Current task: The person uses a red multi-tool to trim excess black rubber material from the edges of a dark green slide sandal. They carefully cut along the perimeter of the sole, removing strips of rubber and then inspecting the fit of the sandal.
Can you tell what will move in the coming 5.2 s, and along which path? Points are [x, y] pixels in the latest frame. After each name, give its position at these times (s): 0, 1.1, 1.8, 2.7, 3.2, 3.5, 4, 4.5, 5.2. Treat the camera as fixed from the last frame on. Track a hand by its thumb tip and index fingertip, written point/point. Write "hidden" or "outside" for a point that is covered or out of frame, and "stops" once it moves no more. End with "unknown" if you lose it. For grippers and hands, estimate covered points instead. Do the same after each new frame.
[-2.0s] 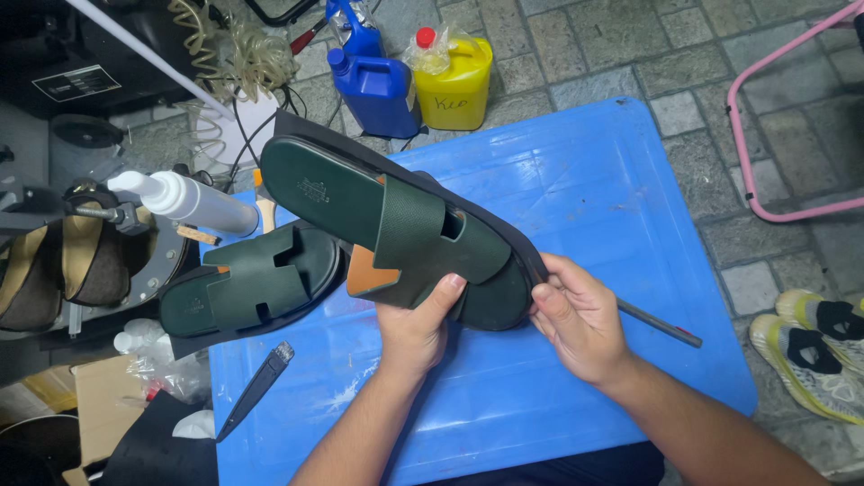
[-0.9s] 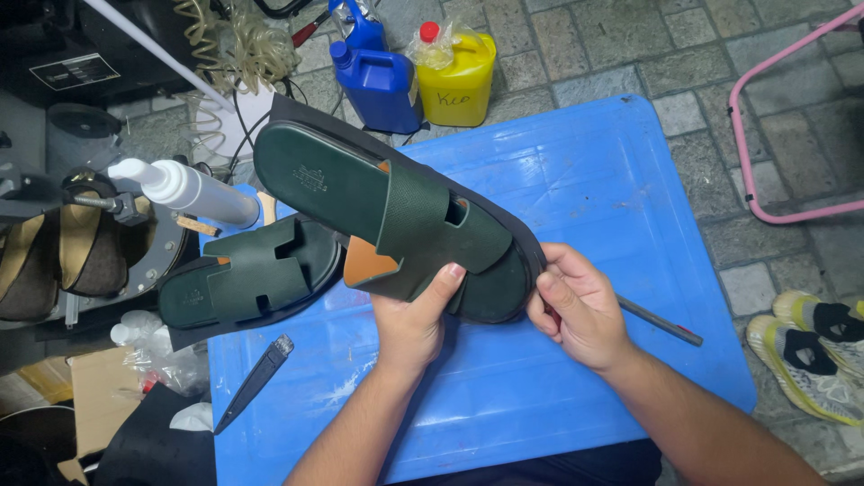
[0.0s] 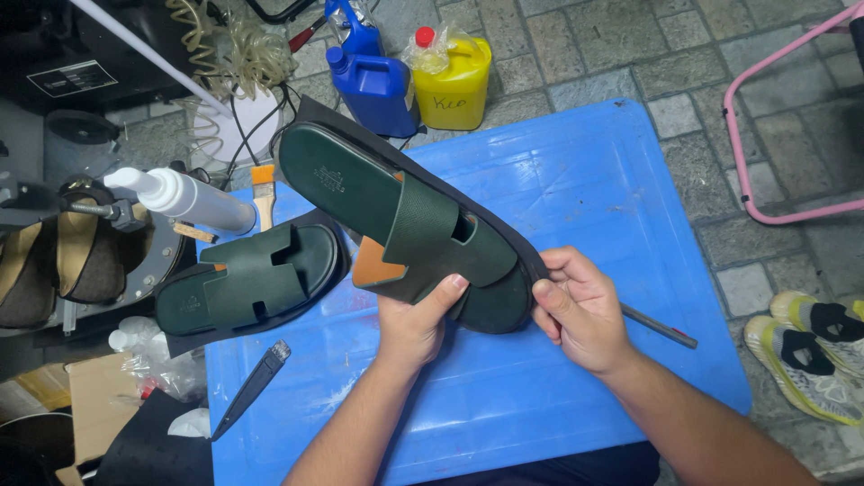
dark green slide sandal: [408, 223] [408, 219] [419, 218] [439, 220] [481, 286] [476, 306] [478, 310] [479, 314] [467, 326]
red thread snips: hidden hidden hidden hidden [592, 243] [565, 274] [558, 279] [554, 283] [544, 253]
left hand: [461, 279]/[441, 236] [467, 283]/[450, 243] [471, 284]/[459, 244] [478, 286]/[466, 243] [440, 363]/[467, 282] [433, 381]/[461, 301] [436, 387]/[460, 300] [440, 387]/[462, 301] [427, 394]/[456, 314]
right hand: [544, 279]/[527, 268] [547, 276]/[529, 262] [546, 274]/[531, 259] [551, 267]/[538, 257] [611, 223]/[574, 202] [572, 247]/[550, 226] [571, 252]/[545, 237] [560, 253]/[543, 245] [550, 256]/[530, 249]

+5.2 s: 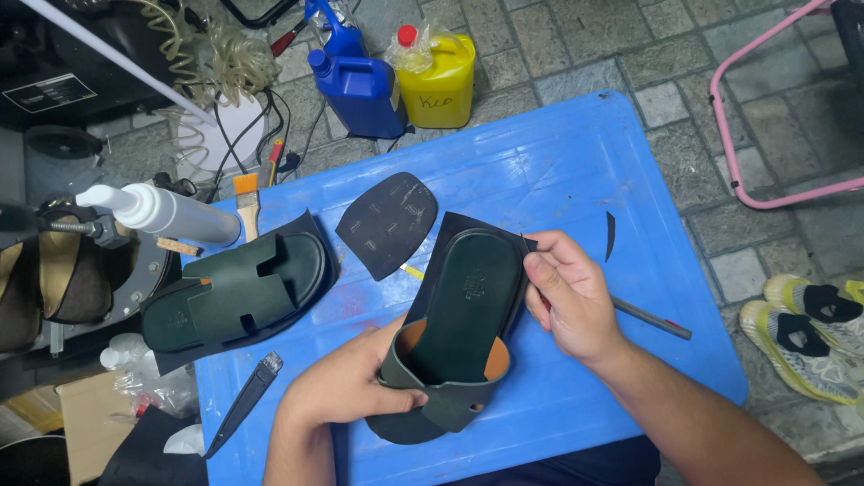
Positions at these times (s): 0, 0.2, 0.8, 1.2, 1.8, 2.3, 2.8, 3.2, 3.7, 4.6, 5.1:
dark green slide sandal: [456, 332] [456, 333] [458, 335] [465, 349] [497, 351] [514, 367] [507, 371] [509, 374] [504, 379] [511, 381] [513, 321]
red thread snips: [529, 254] [531, 252] [534, 246] [576, 252] [623, 292] [621, 315] [613, 325] [614, 330] [616, 339] [623, 330] [682, 317]
left hand: [419, 403]/[445, 320] [418, 404]/[448, 325] [411, 403]/[444, 324] [407, 402]/[453, 343] [578, 340]/[564, 294] [588, 371]/[576, 334] [584, 381]/[567, 342] [584, 389]/[564, 347] [581, 400]/[560, 355] [568, 394]/[554, 320] [411, 347]/[423, 289]
right hand: [535, 257]/[516, 251] [534, 257]/[515, 251] [544, 246]/[519, 241] [549, 282]/[537, 256] [589, 313]/[583, 287] [620, 328]/[593, 327] [625, 336]/[596, 335] [615, 346]/[589, 335] [612, 356]/[586, 344] [595, 370]/[586, 338] [636, 344]/[645, 312]

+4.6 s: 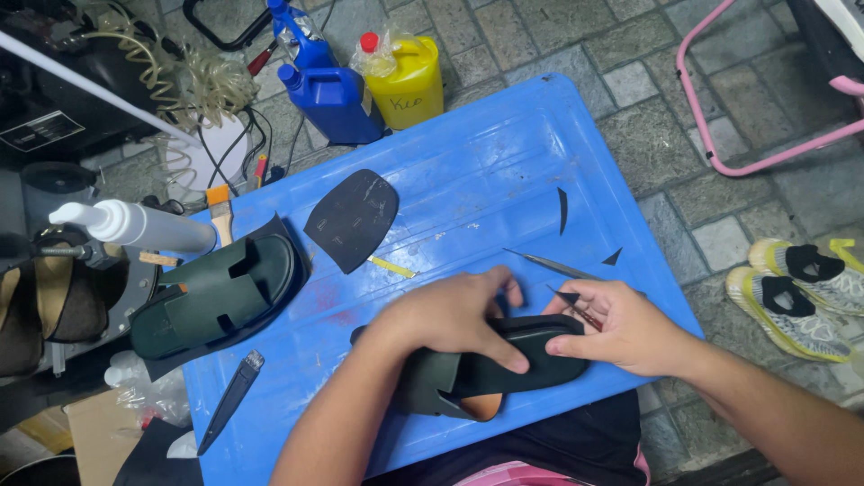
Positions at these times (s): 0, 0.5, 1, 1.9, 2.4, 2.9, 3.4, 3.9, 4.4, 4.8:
dark green slide sandal: [473, 367] [468, 309] [400, 259] [392, 258] [391, 260] [398, 262] [402, 268] [395, 262] stops
red thread snips: [578, 309] [631, 292] [538, 348] [493, 327] [482, 322] [483, 313] [498, 333] [487, 304] [492, 331] [481, 309]
left hand: [518, 373]/[511, 305] [363, 338]/[380, 285] [402, 299]/[410, 265] [385, 266]/[393, 247] [385, 272]/[394, 248] [387, 276]/[402, 254] [387, 273]/[406, 254] [391, 271]/[392, 248] [380, 272]/[398, 253] [382, 269]/[404, 255]
right hand: [553, 350]/[546, 321] [591, 322]/[597, 290] [495, 361]/[513, 331] [481, 305]/[461, 298] [480, 306]/[468, 302] [487, 308]/[464, 307] [497, 324]/[466, 297] [489, 320]/[469, 290] [486, 313]/[452, 303] [479, 301]/[450, 288]

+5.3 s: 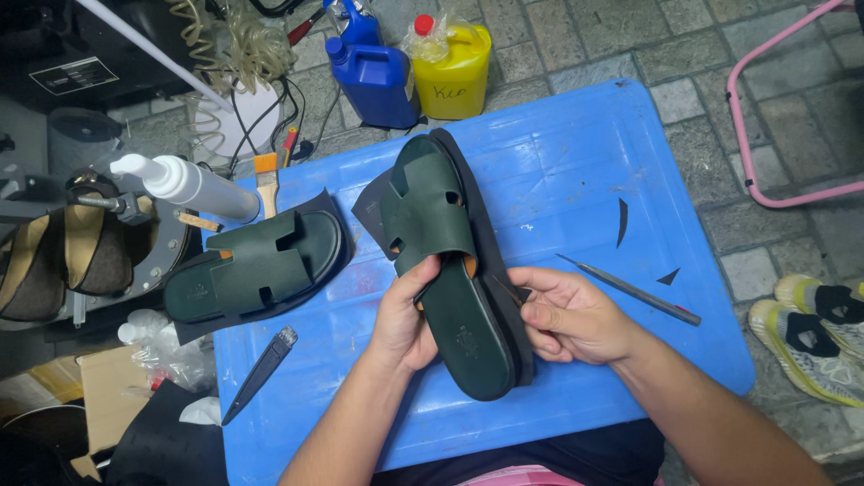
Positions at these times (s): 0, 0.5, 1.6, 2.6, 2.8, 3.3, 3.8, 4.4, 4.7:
dark green slide sandal: [454, 265] [451, 253] [462, 253] [474, 272] [475, 269] [471, 265] [471, 261] [476, 271] [481, 280]
red thread snips: [518, 297] [522, 300] hidden [524, 295] [528, 291] [538, 308] [535, 302] [532, 295] [531, 292]
long black rubber strip: hidden hidden hidden [524, 266] [539, 284] [547, 281] [545, 279] [544, 269] [546, 265]
left hand: [432, 258]/[458, 252] [439, 258]/[453, 241] [450, 262]/[464, 247] [454, 274]/[482, 266] [460, 270]/[479, 257] [458, 275]/[473, 256] [460, 276]/[474, 255] [461, 277]/[480, 258] [463, 284]/[486, 268]
right hand: [530, 305]/[496, 278] [524, 305]/[498, 281] [524, 287]/[499, 269] [528, 282]/[503, 267] [521, 283]/[500, 256] [524, 276]/[494, 256] [518, 271]/[495, 260] [523, 264]/[499, 249] [523, 257]/[498, 250]

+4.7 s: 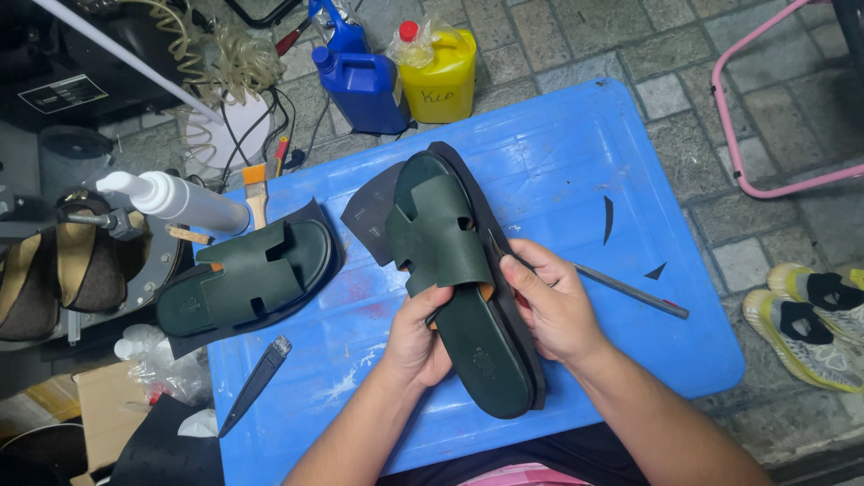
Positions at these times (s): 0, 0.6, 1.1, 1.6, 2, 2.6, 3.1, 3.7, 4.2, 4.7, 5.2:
dark green slide sandal: [466, 281] [473, 281] [475, 278] [474, 273] [463, 270] [445, 264] [456, 270] [459, 270] [464, 275] [474, 280] [461, 270]
red thread snips: [516, 290] [523, 282] [529, 276] [533, 279] [565, 281] hidden hidden hidden hidden hidden hidden
long black rubber strip: [530, 262] [534, 252] [544, 246] [556, 250] [542, 255] [497, 231] [509, 192] [525, 196] [510, 159] [507, 167] [532, 215]
left hand: [448, 285]/[471, 268] [460, 287]/[475, 267] [468, 292]/[476, 265] [473, 301]/[483, 276] [460, 293]/[470, 268] [443, 283]/[444, 255] [455, 297]/[463, 272] [457, 300]/[465, 275] [467, 303]/[474, 280] [476, 309]/[484, 289] [459, 316]/[461, 288]
right hand: [505, 256]/[482, 249] [511, 249]/[493, 240] [521, 242]/[508, 237] [529, 254]/[520, 232] [535, 297]/[539, 231] [524, 267]/[493, 258] [500, 241]/[481, 236] [502, 238]/[483, 239] [509, 231]/[485, 230] [520, 224]/[498, 219] [524, 260]/[537, 267]

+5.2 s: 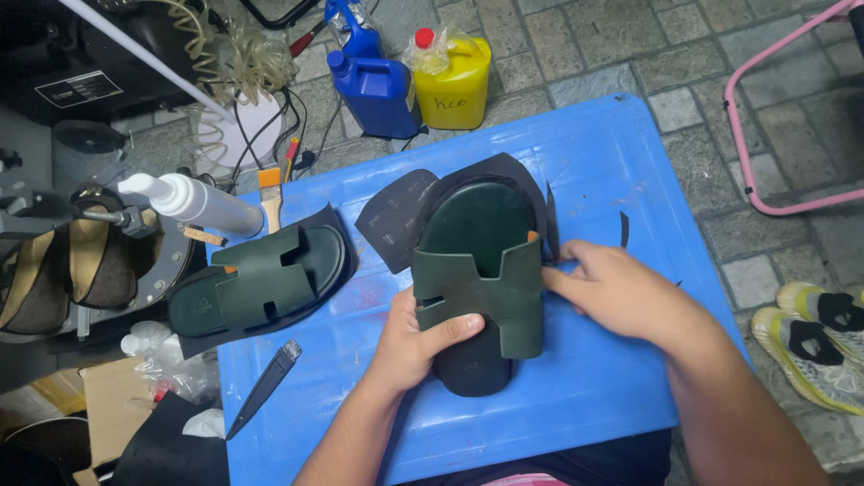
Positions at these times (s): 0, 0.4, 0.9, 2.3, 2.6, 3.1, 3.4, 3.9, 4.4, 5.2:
dark green slide sandal: [479, 277] [498, 295] [482, 326] [448, 345] [455, 343] [453, 330] [455, 323] [449, 316] [451, 319] [466, 322]
red thread snips: hidden [606, 198] [568, 221] [522, 312] [514, 327] [511, 340] hidden hidden hidden hidden
long black rubber strip: [551, 223] [581, 243] stops
left hand: [477, 322]/[478, 294] [491, 336]/[494, 301] [449, 308]/[478, 283] [439, 278]/[441, 250] [433, 275]/[435, 243] [411, 266]/[414, 234] [405, 265]/[409, 235] [396, 267]/[397, 236] [397, 268]/[399, 235] [414, 273]/[416, 239]
right hand: [541, 268]/[554, 274] [565, 222]/[545, 198] [520, 249]/[519, 229] [520, 286]/[493, 274] [508, 298]/[489, 280] [509, 303]/[485, 290] [503, 310]/[485, 292] [500, 310]/[477, 299] [500, 312]/[484, 305] [508, 304]/[490, 295]

